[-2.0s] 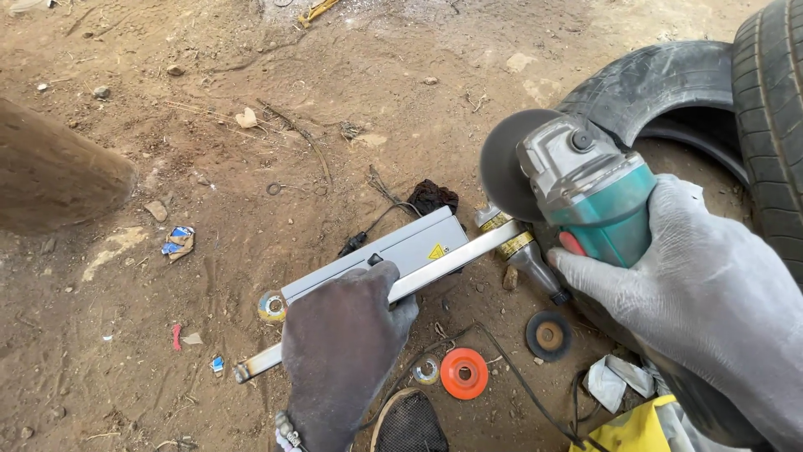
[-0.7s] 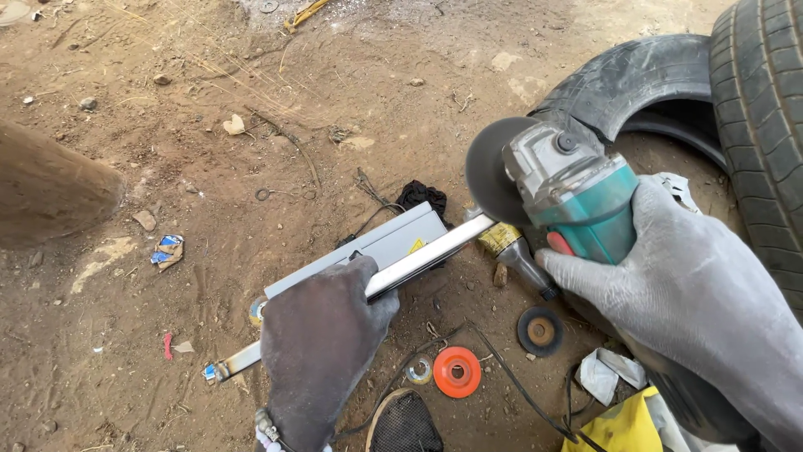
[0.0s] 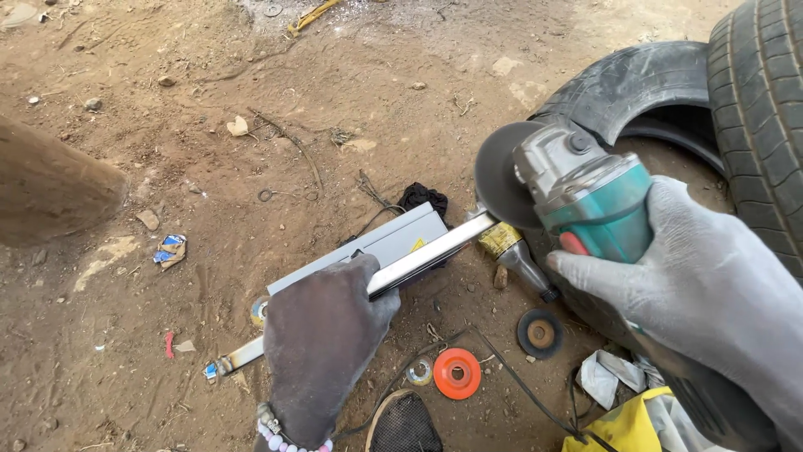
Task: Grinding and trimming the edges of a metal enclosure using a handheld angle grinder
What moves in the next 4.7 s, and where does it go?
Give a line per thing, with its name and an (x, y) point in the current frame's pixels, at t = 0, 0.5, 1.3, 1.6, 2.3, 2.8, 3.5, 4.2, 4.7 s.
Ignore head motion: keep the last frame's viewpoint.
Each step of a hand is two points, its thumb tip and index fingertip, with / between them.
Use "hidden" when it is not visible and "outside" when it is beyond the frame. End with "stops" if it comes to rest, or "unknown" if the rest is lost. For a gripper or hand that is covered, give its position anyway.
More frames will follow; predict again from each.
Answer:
teal angle grinder: (605, 213) (594, 215) (650, 199) (634, 206) (596, 218) (587, 221) (580, 223) (575, 219) (565, 219)
left hand: (398, 300)/(370, 287) (395, 299)/(368, 288) (397, 303)/(367, 291) (404, 301)/(373, 285) (396, 303)/(365, 295) (396, 301)/(367, 290) (402, 304)/(369, 295) (402, 302)/(371, 293) (405, 310)/(375, 303)
right hand: (557, 263)/(632, 234) (539, 260)/(614, 220) (592, 233)/(656, 193) (581, 244)/(606, 189) (555, 266)/(617, 211) (538, 271)/(615, 220) (542, 274)/(609, 219) (544, 265)/(600, 206) (534, 268)/(590, 206)

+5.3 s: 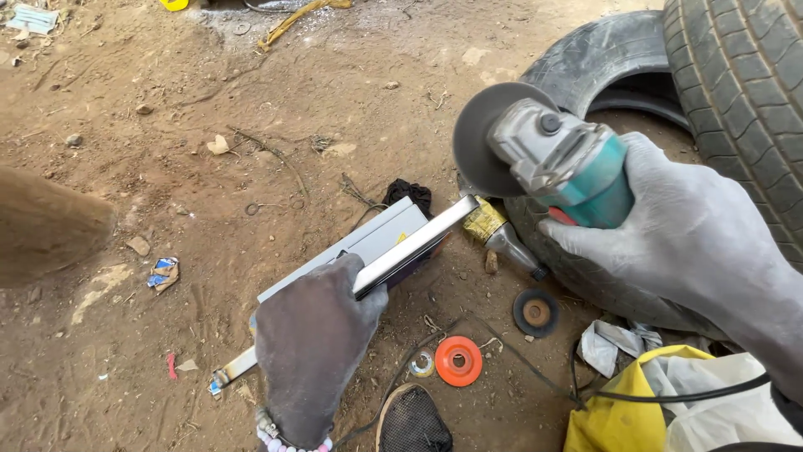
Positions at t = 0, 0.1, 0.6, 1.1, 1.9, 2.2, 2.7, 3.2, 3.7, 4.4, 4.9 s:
teal angle grinder: (587, 183) (587, 186) (570, 195) (574, 196) (566, 205) (556, 205) (657, 212) (612, 274) (599, 256) (611, 252) (617, 255)
grey metal enclosure with framed panel: (349, 270) (349, 271) (348, 270) (350, 268) (350, 274) (350, 275) (358, 264) stops
left hand: (386, 294)/(356, 285) (385, 296)/(355, 286) (387, 294)/(357, 284) (385, 289)/(355, 274) (388, 296)/(357, 288) (390, 300)/(361, 292) (389, 281)/(352, 266) (382, 278)/(350, 270) (384, 273)/(354, 260) (381, 276)/(354, 263) (385, 279)/(355, 264)
right hand: (550, 228)/(607, 170) (552, 231)/(605, 171) (539, 244)/(615, 201) (542, 245)/(611, 196) (533, 250)/(589, 201) (523, 251)/(591, 205) (627, 196)/(604, 197) (587, 236)/(569, 273) (590, 232)/(568, 248) (627, 250)/(584, 234) (591, 249)/(569, 250)

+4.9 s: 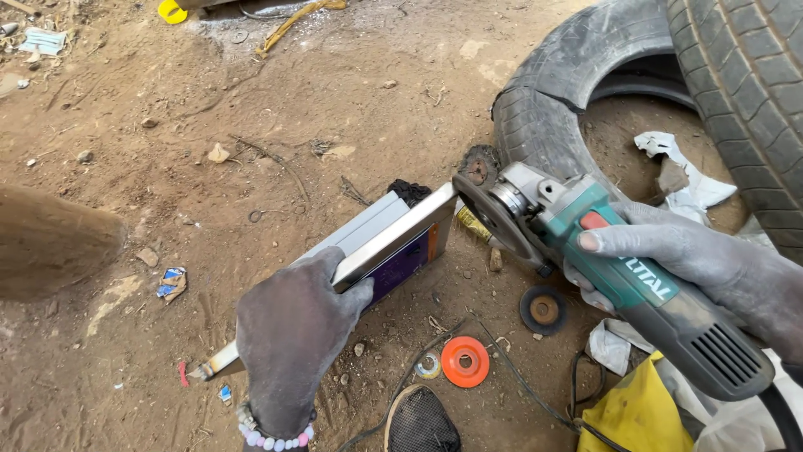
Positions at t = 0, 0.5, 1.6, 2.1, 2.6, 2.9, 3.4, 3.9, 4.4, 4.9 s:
teal angle grinder: (610, 249) (618, 256) (641, 247) (648, 210) (643, 203) (639, 195) (630, 213) (626, 238) (620, 237) (540, 156)
grey metal enclosure with framed panel: (346, 264) (347, 264) (344, 266) (348, 272) (281, 288) (296, 277) (318, 274) (317, 287) (325, 287) (337, 233)
left hand: (373, 284)/(343, 269) (373, 282)/(343, 266) (370, 285)/(341, 275) (370, 298)/(349, 289) (288, 260)/(284, 257) (294, 251)/(278, 261) (332, 248)/(325, 252) (336, 262)/(319, 339) (323, 236)/(321, 249) (358, 280)/(335, 174)
right hand: (582, 244)/(561, 245) (587, 253)/(564, 249) (604, 243)/(595, 243) (603, 186)/(617, 217) (604, 172)/(603, 203) (602, 169)/(597, 189) (589, 189)/(596, 206) (583, 220)/(593, 246) (572, 225)/(580, 225) (493, 188)/(555, 148)

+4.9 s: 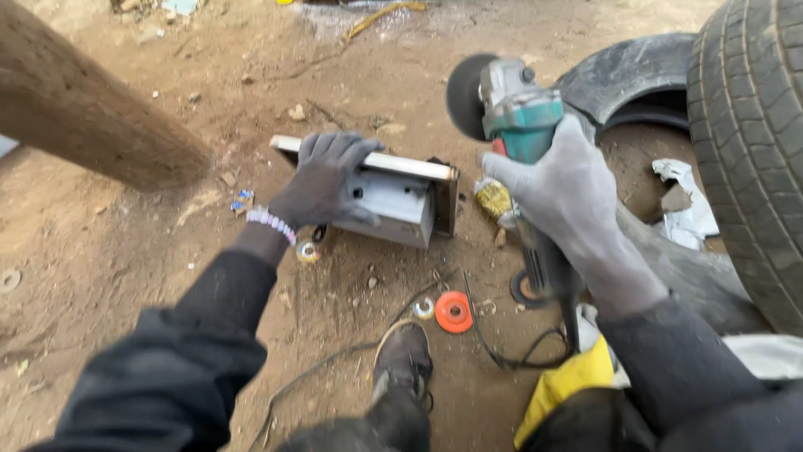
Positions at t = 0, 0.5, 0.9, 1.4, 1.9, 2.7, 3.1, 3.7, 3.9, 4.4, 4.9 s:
teal angle grinder: (527, 141) (643, 246) (704, 200) (549, 156) (520, 158) (550, 175) (565, 195) (559, 196) (563, 199) (544, 198) (546, 177)
grey metal enclosure with framed panel: (371, 191) (369, 220) (370, 212) (366, 206) (365, 205) stops
left hand: (381, 229)/(378, 146) (376, 257)/(376, 175) (377, 248)/(376, 173) (384, 237)/(372, 162) stops
right hand: (489, 157)/(542, 140) (588, 258)/(612, 215) (628, 239)/(694, 183) (508, 193)/(587, 163) (486, 194)/(558, 165) (502, 210)/(579, 197) (524, 231)/(583, 209) (520, 234)/(564, 212) (525, 240)/(577, 221) (509, 236)/(562, 216) (506, 212)/(576, 187)

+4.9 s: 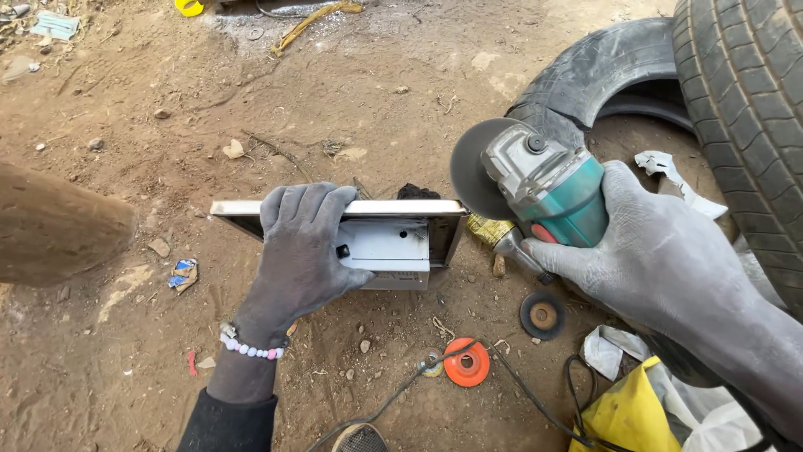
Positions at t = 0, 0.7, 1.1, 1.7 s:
teal angle grinder: (567, 206) (540, 189) (534, 193) (528, 186)
right hand: (526, 252)/(601, 213) (514, 233)/(573, 161) (503, 236)/(576, 175) (501, 228)/(571, 171)

